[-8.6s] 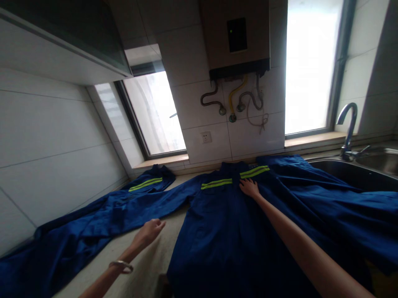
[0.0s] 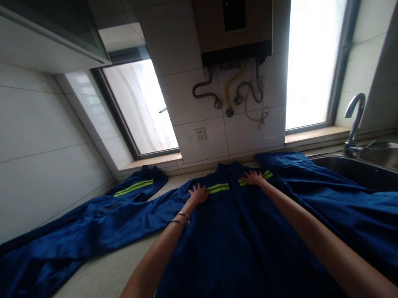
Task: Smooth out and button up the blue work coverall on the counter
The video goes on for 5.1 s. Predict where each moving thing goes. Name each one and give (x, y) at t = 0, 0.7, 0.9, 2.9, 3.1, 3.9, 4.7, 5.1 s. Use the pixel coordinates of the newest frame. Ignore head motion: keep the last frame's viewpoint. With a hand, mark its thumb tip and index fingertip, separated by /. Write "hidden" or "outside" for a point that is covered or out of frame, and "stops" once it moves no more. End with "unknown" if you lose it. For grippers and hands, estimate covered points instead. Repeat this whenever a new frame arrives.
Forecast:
blue work coverall with yellow stripes: (243, 227) (244, 229) (244, 228) (251, 248) (250, 247) (247, 244) (241, 235) (241, 234)
left hand: (209, 191)/(207, 186) (240, 199)/(241, 192) (240, 201)/(241, 193) (236, 202)/(237, 197) (241, 203)/(238, 199) (239, 207)/(237, 200) (239, 204)/(236, 198) (239, 205)/(238, 201)

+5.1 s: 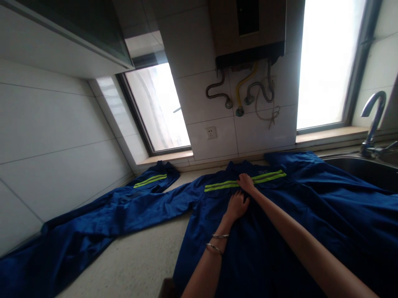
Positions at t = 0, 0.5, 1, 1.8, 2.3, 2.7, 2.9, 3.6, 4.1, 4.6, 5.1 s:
left hand: (249, 199)/(248, 195) (237, 181)/(237, 183) (237, 180)/(236, 180) (236, 179)/(238, 177) (236, 180)/(239, 178) (236, 180)/(239, 178) (236, 180)/(239, 178) (239, 180)/(238, 180) (238, 180)/(238, 180) (240, 180)/(239, 180) (239, 182)/(236, 178)

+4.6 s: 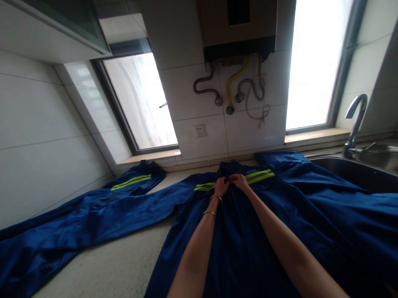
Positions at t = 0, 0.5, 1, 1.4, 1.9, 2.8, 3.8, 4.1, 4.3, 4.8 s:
blue work coverall with yellow stripes: (237, 225) (237, 225) (240, 228) stops
left hand: (228, 182)/(227, 181) (227, 184)/(225, 179) (209, 198)/(212, 193) (204, 193)/(209, 190) (205, 197)/(208, 194) (200, 196)/(207, 194) (204, 199)/(207, 196) stops
right hand: (231, 181)/(229, 179) (229, 184)/(227, 178) (229, 180)/(227, 177) (217, 189)/(213, 187) (211, 192)/(209, 192) (212, 195)/(207, 196) (211, 198)/(207, 197) (210, 194)/(208, 195) (210, 194)/(210, 195) (211, 194)/(211, 196)

